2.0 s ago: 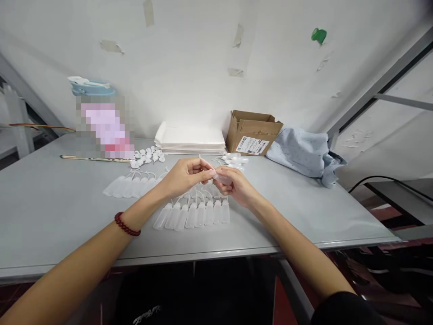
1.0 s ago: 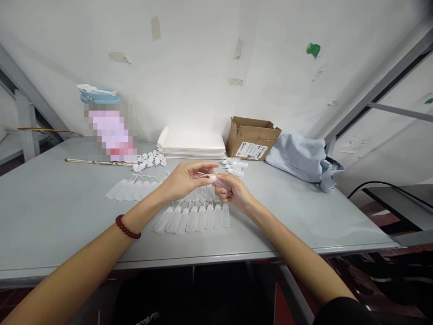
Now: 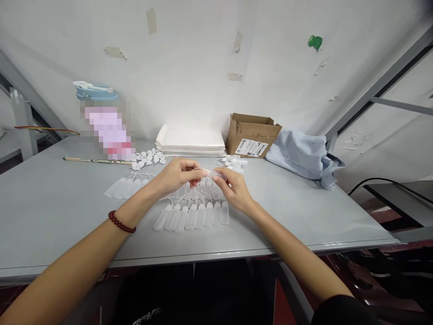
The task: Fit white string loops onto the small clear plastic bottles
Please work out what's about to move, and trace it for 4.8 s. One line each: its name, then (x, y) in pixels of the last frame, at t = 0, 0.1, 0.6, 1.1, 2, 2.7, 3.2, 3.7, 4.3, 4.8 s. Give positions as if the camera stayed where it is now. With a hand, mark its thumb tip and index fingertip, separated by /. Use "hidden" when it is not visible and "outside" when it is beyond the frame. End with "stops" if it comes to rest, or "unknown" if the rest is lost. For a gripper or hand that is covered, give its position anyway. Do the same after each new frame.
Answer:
small clear plastic bottle: (215, 175) (216, 175) (215, 173) (214, 177) (215, 177) (218, 177) (242, 152) hidden hidden hidden
small white plastic cap: (207, 172) (207, 174) (208, 172) (208, 176) (209, 175) (212, 176) (237, 150) hidden hidden hidden
small white plastic cap: hidden hidden hidden hidden hidden hidden hidden (166, 160) (180, 159) (181, 161)
left hand: (210, 173)/(202, 182) (210, 175)/(203, 184) (211, 172)/(209, 180) (209, 172)/(208, 180) (212, 176)/(208, 181) (213, 178)/(208, 182) (159, 161)/(165, 157) (167, 162)/(165, 161) (181, 162)/(177, 161) (182, 164)/(179, 162)
right hand: (214, 177)/(211, 178) (214, 177)/(211, 180) (215, 176)/(211, 172) (214, 172)/(217, 182) (214, 178)/(213, 183) (216, 173)/(227, 182) (245, 155)/(241, 150) (247, 152)/(243, 144) (226, 227)/(222, 201) (222, 230)/(230, 211)

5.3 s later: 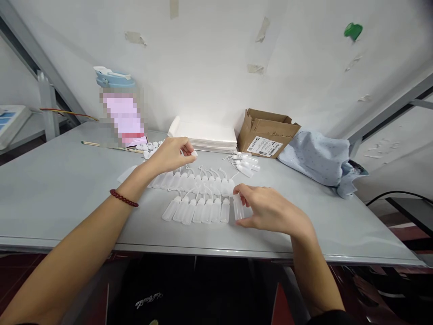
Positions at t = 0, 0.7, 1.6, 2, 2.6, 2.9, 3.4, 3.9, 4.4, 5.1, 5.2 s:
small clear plastic bottle: (238, 208) (231, 180) (224, 184) (231, 180) (234, 179) (234, 179) (232, 178) (234, 175) (229, 165) stops
small white plastic cap: (194, 154) (223, 166) (217, 173) (219, 172) (223, 177) (223, 177) (225, 178) (226, 171) (223, 164) stops
left hand: (196, 158)/(192, 156) (226, 168)/(227, 170) (219, 175)/(216, 181) (221, 172)/(214, 182) (229, 183)/(224, 182) (229, 180)/(224, 184) (229, 182)/(226, 185) (231, 170)/(222, 182) (225, 165)/(221, 174) stops
right hand: (238, 220)/(238, 201) (231, 190)/(227, 164) (234, 192)/(216, 171) (242, 189)/(225, 178) (238, 184)/(238, 181) (228, 178)/(228, 179) (231, 175)/(229, 180) (229, 177)/(229, 172) (225, 161)/(228, 166) (227, 160)/(235, 173) (226, 160)/(233, 173)

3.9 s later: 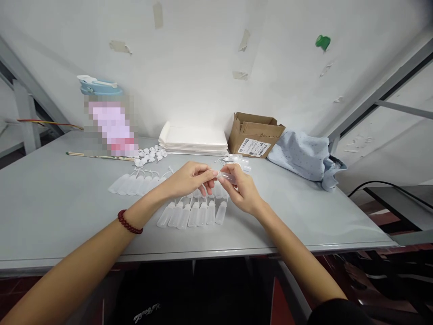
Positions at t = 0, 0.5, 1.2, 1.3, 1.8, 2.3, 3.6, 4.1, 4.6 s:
small clear plastic bottle: (225, 177) (220, 168) (220, 169) (220, 170) (221, 170) (221, 169) hidden hidden hidden
small clear plastic bottle: (221, 213) (221, 213) (221, 213) (221, 213) (221, 213) (221, 213) (221, 213) (222, 212) (227, 172)
small white plastic cap: hidden hidden hidden hidden hidden hidden hidden (165, 156) (177, 149)
left hand: (222, 173)/(215, 184) (217, 169)/(213, 177) (216, 170)/(213, 177) (216, 170)/(212, 179) (218, 172)/(214, 179) (214, 173)/(215, 173) (163, 158)/(164, 159) (165, 158)/(165, 160) (180, 150)/(177, 149)
right hand: (221, 179)/(221, 175) (216, 164)/(219, 169) (218, 163)/(227, 175) (217, 164)/(225, 175) (221, 158)/(227, 176) (217, 161)/(222, 178) (219, 221)/(224, 204) (215, 224)/(228, 210) (227, 185)/(225, 161)

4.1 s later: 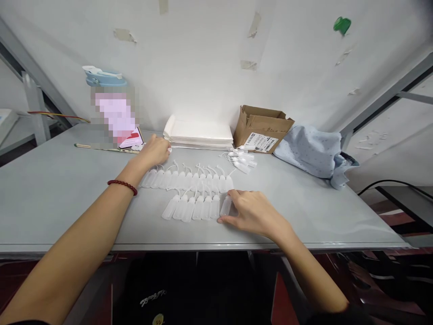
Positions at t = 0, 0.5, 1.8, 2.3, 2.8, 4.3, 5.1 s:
small clear plastic bottle: (226, 207) (233, 166) (220, 169) (221, 169) (225, 168) stops
small white plastic cap: (169, 150) (181, 142) (212, 161) (214, 163) (217, 166) stops
left hand: (169, 152)/(170, 154) (185, 144)/(181, 143) (215, 163)/(214, 166) (215, 165)/(217, 167) (219, 169)/(222, 165) (222, 168)/(218, 175) (221, 170)/(222, 172)
right hand: (219, 218)/(232, 205) (232, 180)/(230, 155) (218, 172)/(214, 156) (216, 172)/(215, 162) (221, 159)/(224, 160) (220, 163)/(222, 161) (222, 160)/(223, 160)

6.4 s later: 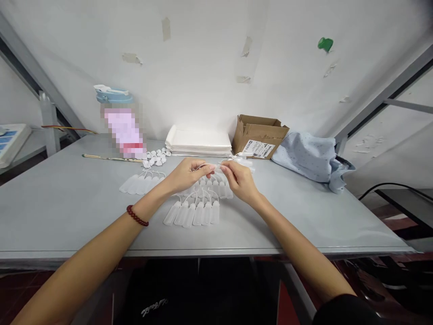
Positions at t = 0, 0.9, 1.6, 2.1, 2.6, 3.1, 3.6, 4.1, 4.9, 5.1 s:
small clear plastic bottle: (221, 170) (227, 170) (246, 159) (246, 160) hidden hidden hidden hidden hidden hidden
small clear plastic bottle: hidden (229, 190) (229, 190) (229, 190) (229, 190) (235, 165) (225, 174) (223, 180) stops
small white plastic cap: (214, 168) (220, 169) (240, 154) (240, 156) hidden hidden hidden hidden hidden hidden
small white plastic cap: hidden hidden hidden hidden hidden (206, 165) (213, 169) (216, 175) (219, 178) (220, 175)
left hand: (215, 166)/(210, 180) (196, 167)/(195, 166) unknown
right hand: (222, 167)/(220, 173) (229, 161)/(233, 174) (245, 158)/(247, 153) (246, 160)/(245, 160) (227, 205)/(224, 182) (235, 175)/(228, 161) (225, 167)/(221, 171) (221, 177)/(224, 189) (221, 178)/(223, 186) (224, 175)/(225, 185)

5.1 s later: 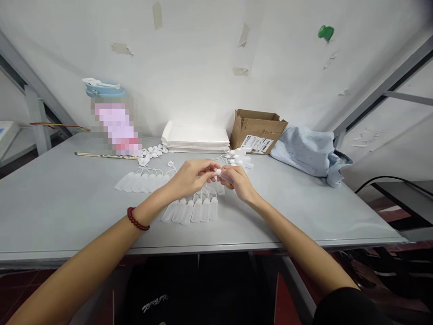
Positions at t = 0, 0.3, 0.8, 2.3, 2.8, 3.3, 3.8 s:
small white plastic cap: (219, 172) (219, 168) (217, 173) (213, 171) (216, 170) (213, 166) (212, 165)
left hand: (218, 173)/(222, 172) (218, 165)/(214, 168) (220, 175)/(221, 176) (215, 165)/(214, 172) (217, 171)/(214, 178) (214, 166)/(210, 174) (213, 166)/(210, 172)
right hand: (223, 171)/(223, 181) (221, 172)/(221, 178) (222, 175)/(221, 178) (213, 177)/(213, 175) (216, 174)/(215, 176) (222, 168)/(221, 171) (223, 162)/(235, 173)

